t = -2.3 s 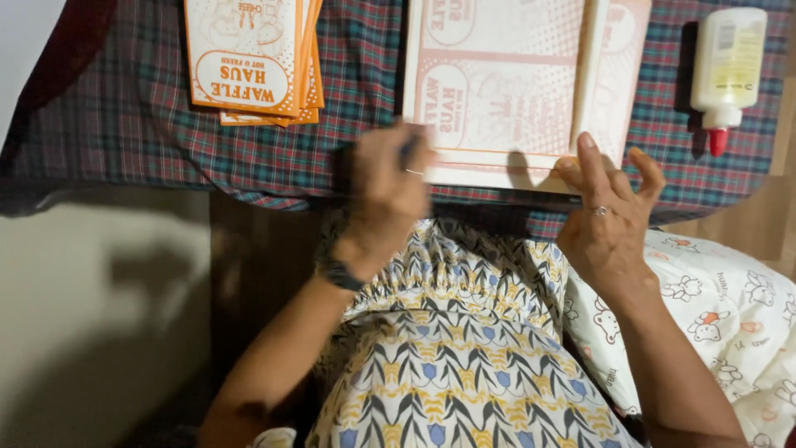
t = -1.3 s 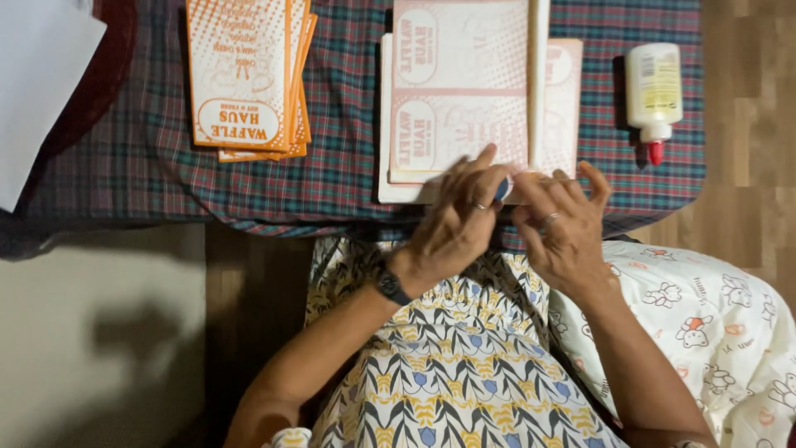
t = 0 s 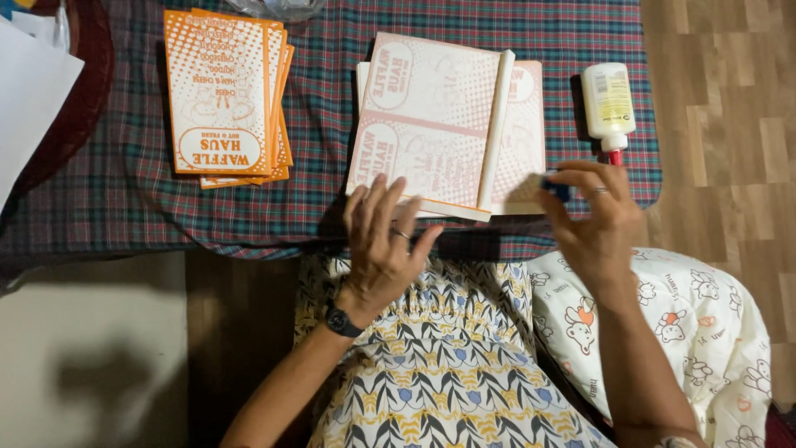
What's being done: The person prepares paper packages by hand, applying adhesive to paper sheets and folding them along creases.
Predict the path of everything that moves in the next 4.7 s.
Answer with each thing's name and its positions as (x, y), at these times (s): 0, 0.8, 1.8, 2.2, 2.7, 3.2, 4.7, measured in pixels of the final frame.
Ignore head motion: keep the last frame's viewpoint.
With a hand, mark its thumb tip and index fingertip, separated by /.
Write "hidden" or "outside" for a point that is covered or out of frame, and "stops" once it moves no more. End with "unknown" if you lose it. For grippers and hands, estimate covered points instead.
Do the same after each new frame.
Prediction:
small round blue container: (556, 188) (536, 57) (521, 108) stops
orange and white Waffle Haus paper package: (429, 124) (416, 133) (414, 235) (412, 233) (397, 232) (399, 244) (450, 103)
left hand: (443, 224)/(423, 202) (473, 220)/(469, 217) (444, 195)/(439, 161) (440, 197)/(441, 180) (409, 179)/(406, 170) (400, 184)/(399, 175) (435, 181)/(429, 161)
right hand: (541, 189)/(549, 181) (512, 60)/(534, 55) (475, 218)/(461, 202) (472, 223)/(454, 207) (466, 251)/(464, 241) (475, 239)/(473, 236) (510, 174)/(508, 182)

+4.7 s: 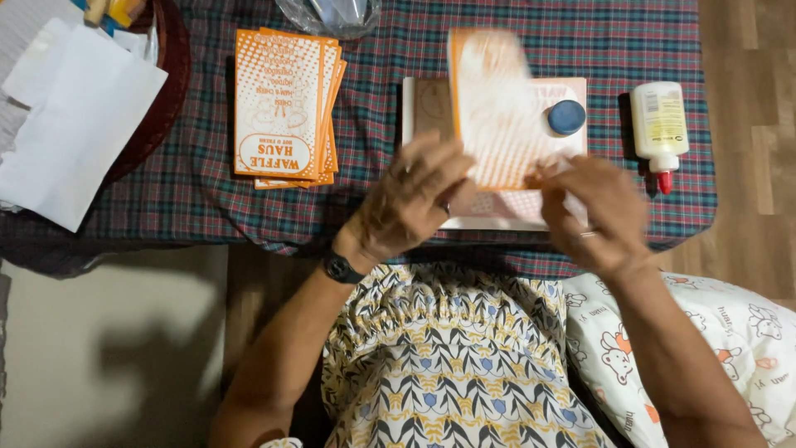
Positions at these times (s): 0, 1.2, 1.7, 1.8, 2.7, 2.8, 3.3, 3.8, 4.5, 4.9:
small round blue container: (566, 118) (566, 118) (566, 118) (566, 118) (566, 118) (566, 118) (566, 118) (550, 146) (487, 200) (531, 203)
orange and white Waffle Haus paper package: (495, 112) (488, 139) stops
left hand: (475, 188)/(471, 168) (466, 211)/(459, 208) (461, 207)/(463, 170) (461, 207)/(463, 170) (458, 209)/(464, 172) (458, 204)/(465, 171) (462, 207)/(464, 170) (465, 209)/(463, 171) (459, 205)/(463, 171) (461, 206)/(485, 183)
right hand: (553, 185)/(550, 192) (518, 209)/(512, 209) (523, 215)/(516, 210) (527, 215)/(516, 206) (516, 214)/(511, 207) (517, 214)/(511, 208) (520, 205)/(519, 203) (539, 154)/(539, 142) (482, 211)/(487, 196) (517, 208)/(531, 190)

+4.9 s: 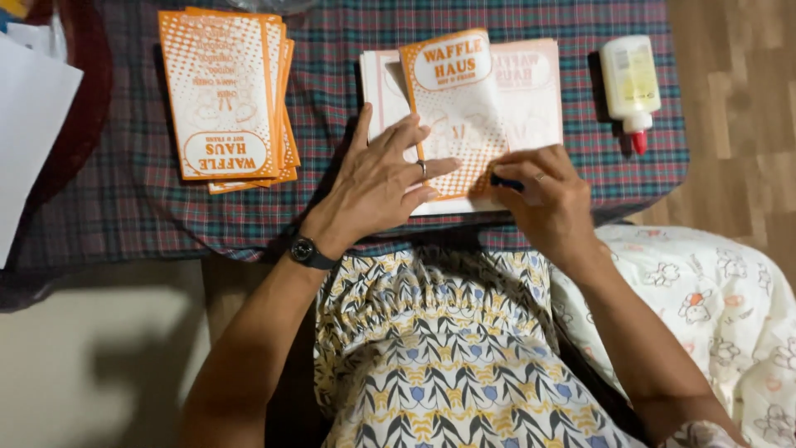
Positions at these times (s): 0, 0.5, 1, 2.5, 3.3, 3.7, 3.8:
small round blue container: (506, 182) (491, 96) (500, 127) (504, 110) (551, 171) (560, 180) (550, 177)
right hand: (493, 187)/(505, 167) (477, 106)/(483, 88) (488, 136)/(492, 119) (481, 114)/(497, 105) (531, 178)/(538, 172) (531, 184)/(544, 170) (524, 182)/(534, 168)

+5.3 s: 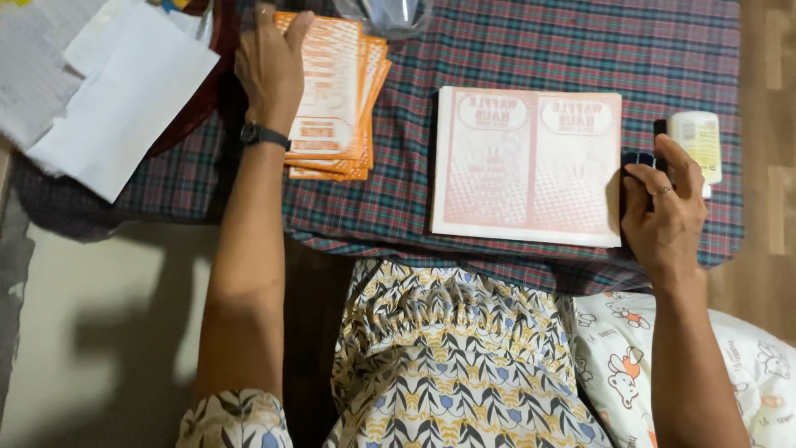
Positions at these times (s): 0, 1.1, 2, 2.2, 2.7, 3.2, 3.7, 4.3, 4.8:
left hand: (305, 15)/outside (459, 243)/(441, 170) (455, 234)/(448, 195) (456, 230)/(448, 205) stops
right hand: (636, 171)/(632, 167) (594, 248)/(615, 224) (594, 238)/(612, 235) (595, 239)/(613, 234) (598, 234)/(611, 226) (596, 234)/(612, 231) stops

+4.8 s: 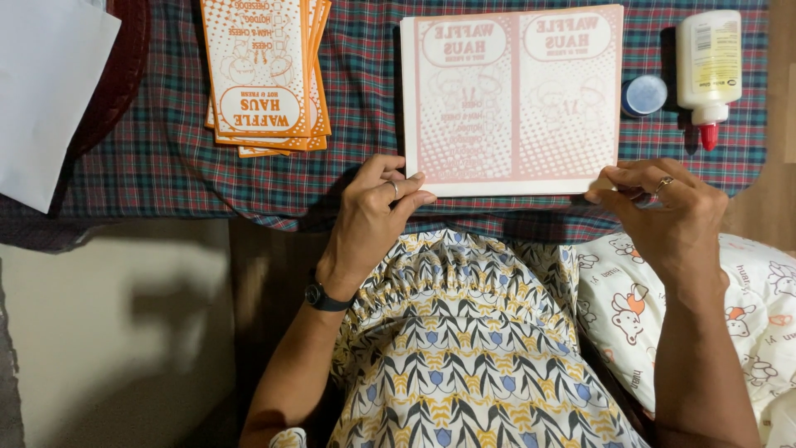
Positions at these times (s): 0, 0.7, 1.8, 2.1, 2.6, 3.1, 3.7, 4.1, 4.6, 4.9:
left hand: (430, 200)/(421, 175) (431, 192)/(420, 174) (430, 192)/(422, 174) (430, 191)/(423, 173) (430, 184)/(420, 175) (427, 181)/(420, 174) (441, 196)/(421, 177) stops

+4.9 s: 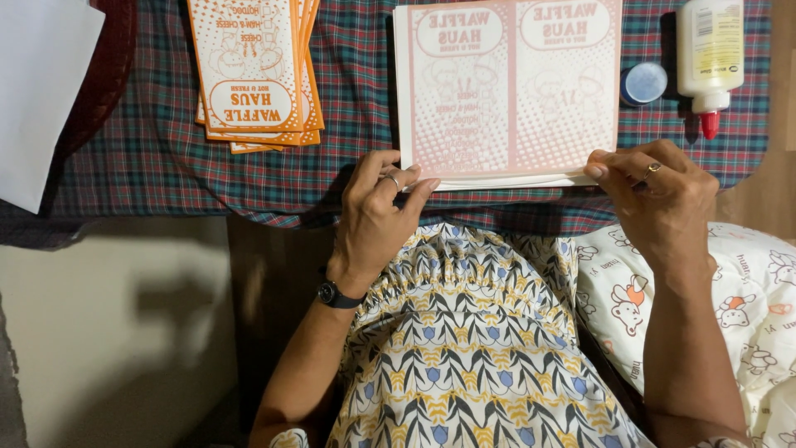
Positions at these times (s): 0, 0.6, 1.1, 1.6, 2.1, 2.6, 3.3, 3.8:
right hand: (590, 163)/(600, 157) (590, 161)/(601, 159) (589, 163)/(602, 158) (578, 179)/(598, 158) (581, 167)/(599, 160) (581, 167)/(599, 160) (576, 182)/(601, 164) (576, 177)/(599, 164)

